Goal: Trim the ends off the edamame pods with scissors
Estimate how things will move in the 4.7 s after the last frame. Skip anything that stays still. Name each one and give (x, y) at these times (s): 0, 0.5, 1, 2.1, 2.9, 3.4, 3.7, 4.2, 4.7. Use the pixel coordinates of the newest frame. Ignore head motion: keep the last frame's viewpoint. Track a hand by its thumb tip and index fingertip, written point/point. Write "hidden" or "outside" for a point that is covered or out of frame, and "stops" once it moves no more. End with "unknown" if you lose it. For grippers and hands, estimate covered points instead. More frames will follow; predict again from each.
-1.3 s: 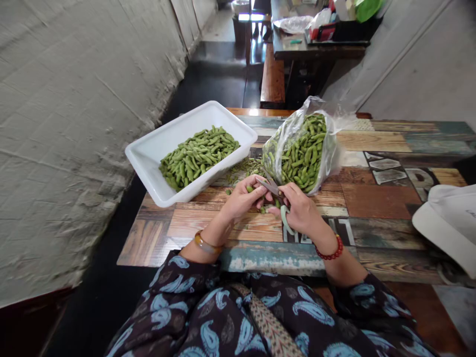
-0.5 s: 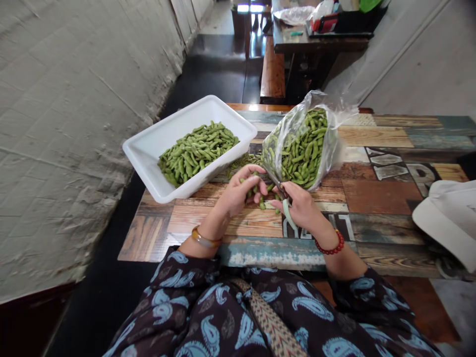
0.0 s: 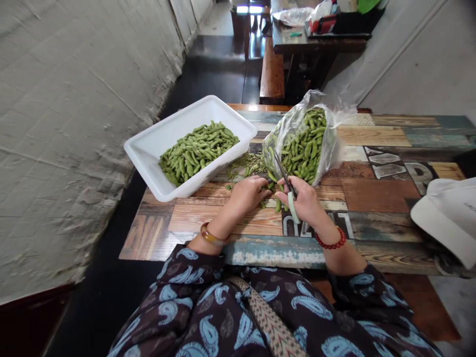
scissors with pale green handles: (288, 187) (286, 188) (283, 193) (282, 192) (280, 195) (283, 189) (289, 191) (288, 190) (291, 186)
handful of green edamame pods: (263, 187) (250, 181) (253, 182) (249, 179) (251, 181) (247, 179) (199, 162) hidden hidden
left hand: (269, 192)/(268, 190) (263, 177)/(263, 184) (267, 181)/(262, 188) (260, 178)/(254, 174) (264, 184)/(258, 179) (256, 180)/(251, 175) (212, 148)/(205, 149) (239, 169)/(241, 172) (256, 179)/(250, 179)
right hand: (277, 192)/(279, 186) (276, 196)/(276, 187) (271, 202)/(274, 192) (272, 200)/(274, 193) (269, 203)/(273, 196) (272, 195)/(275, 192) (276, 194)/(278, 189) (277, 194)/(278, 189) (279, 191)/(281, 186)

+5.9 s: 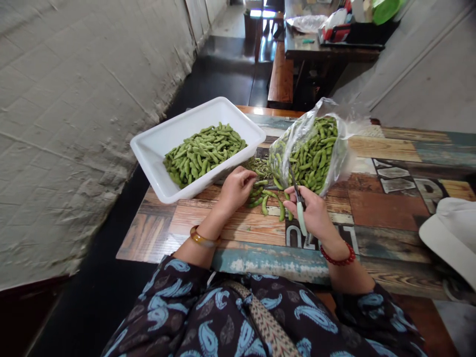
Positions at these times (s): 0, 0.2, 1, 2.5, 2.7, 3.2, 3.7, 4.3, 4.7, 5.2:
scissors with pale green handles: (297, 196) (297, 196) (297, 197) (284, 209) (284, 207) (284, 205) (283, 205) (283, 207) (283, 203) (290, 199)
left hand: (254, 179)/(259, 178) (258, 187)/(260, 186) (252, 195)/(249, 195) (273, 198)/(271, 196) (273, 198)/(270, 201) (267, 187)/(263, 182) (275, 196)/(268, 192) (275, 198)/(268, 193) (266, 188)/(261, 184) (252, 185)/(257, 188)
right hand: (285, 202)/(286, 195) (285, 202)/(286, 195) (285, 201)/(286, 194) (271, 220)/(274, 203) (272, 217)/(274, 208) (274, 213)/(275, 199) (274, 214)/(275, 199) (272, 215)/(275, 200) (274, 210)/(278, 202) (277, 204)/(280, 193)

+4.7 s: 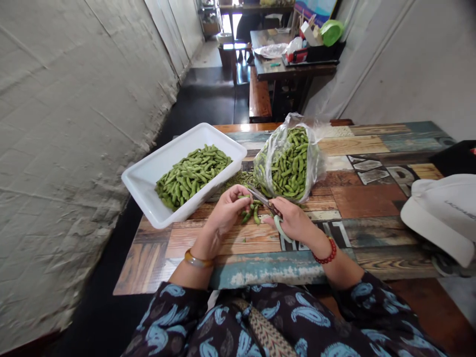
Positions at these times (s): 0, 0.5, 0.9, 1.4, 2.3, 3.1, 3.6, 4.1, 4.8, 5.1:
handful of green edamame pods: (242, 197) (243, 198) (243, 199) (244, 200) (245, 205) (245, 206) (245, 202) (244, 191) (251, 201) (253, 202)
left hand: (253, 198)/(249, 196) (242, 198)/(247, 199) (251, 205)/(253, 207) (258, 203)/(259, 204) (258, 211)/(264, 210) (259, 212)/(262, 213) (259, 204)/(257, 206) (244, 189)/(239, 191) (262, 201)/(265, 203) (262, 201)/(262, 207)

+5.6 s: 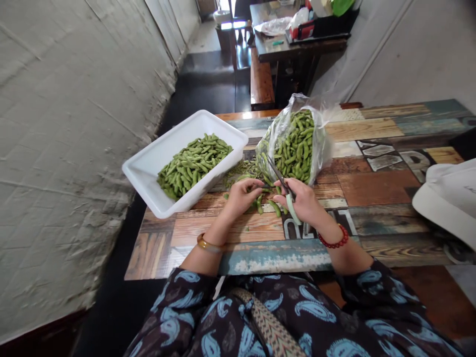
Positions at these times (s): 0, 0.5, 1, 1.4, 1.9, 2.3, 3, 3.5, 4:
scissors with pale green handles: (286, 190) (285, 190) (279, 198) stops
left hand: (262, 189)/(263, 186) (263, 192)/(260, 193) (256, 183)/(253, 184) (262, 187)/(254, 189) (268, 191)/(258, 197) (266, 189)/(257, 193) (256, 182)/(251, 185) stops
right hand: (275, 195)/(275, 186) (274, 196)/(273, 186) (268, 210)/(267, 193) (267, 210)/(268, 195) (266, 212)/(266, 199) (267, 206)/(269, 201) (267, 210)/(268, 194) stops

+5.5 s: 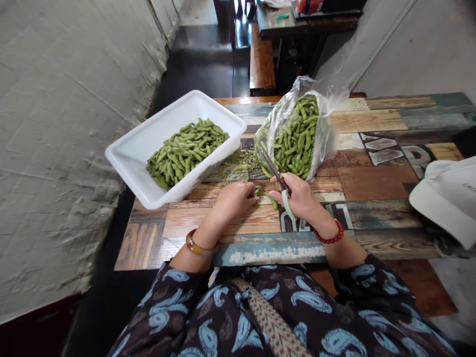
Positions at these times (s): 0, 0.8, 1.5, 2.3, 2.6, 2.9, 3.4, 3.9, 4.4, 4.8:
scissors with pale green handles: (283, 186) (281, 194) (278, 195) (275, 191) (275, 190) (275, 192) (293, 181) (288, 177) (287, 183) (279, 188)
handful of green edamame pods: (255, 191) (246, 180) (247, 184) (245, 178) (245, 177) (246, 177) (236, 183) (237, 179) (238, 176) (239, 174)
left hand: (259, 199)/(253, 201) (257, 181)/(253, 180) (260, 187)/(256, 188) (252, 177)/(247, 179) (253, 178)/(247, 180) (253, 177)/(247, 178) (242, 167)/(239, 173) (267, 179)/(268, 183) (244, 166)/(242, 170) (242, 172)/(242, 168)
right hand: (269, 191)/(272, 184) (268, 205)/(266, 192) (265, 203)/(268, 198) (265, 202)/(267, 186) (265, 202)/(267, 186) (265, 202)/(267, 192) (278, 185)/(280, 178) (276, 186)/(279, 177) (273, 189)/(273, 181) (266, 202)/(268, 184)

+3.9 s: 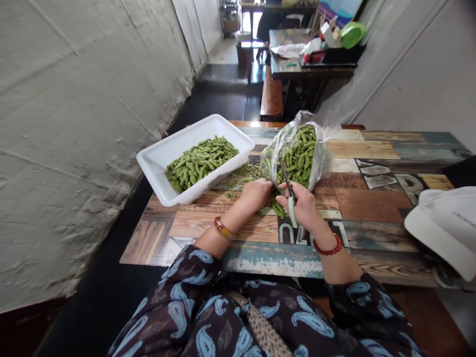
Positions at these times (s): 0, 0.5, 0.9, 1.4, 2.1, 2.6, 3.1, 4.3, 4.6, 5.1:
scissors with pale green handles: (289, 189) (287, 195) (279, 199) (276, 200) (279, 200) (278, 202) (278, 203) (278, 203) (280, 201) (284, 198)
handful of green edamame pods: (243, 187) (245, 184) (245, 182) (251, 186) (251, 186) (254, 191) (253, 192) (202, 166) hidden hidden
left hand: (270, 191)/(270, 194) (251, 175)/(249, 179) (249, 180)/(249, 177) (262, 184)/(261, 182) (260, 183)/(258, 185) (268, 191)/(270, 195) (267, 192)/(269, 199) (210, 173)/(213, 154) (222, 169)/(226, 158) (183, 178)/(192, 172)
right hand: (277, 196)/(280, 189) (274, 198)/(275, 192) (267, 210)/(270, 194) (266, 208)/(269, 197) (267, 209)/(271, 195) (267, 211)/(270, 195) (268, 212)/(275, 209) (268, 209)/(269, 199) (270, 207)/(272, 197) (273, 206)/(274, 196)

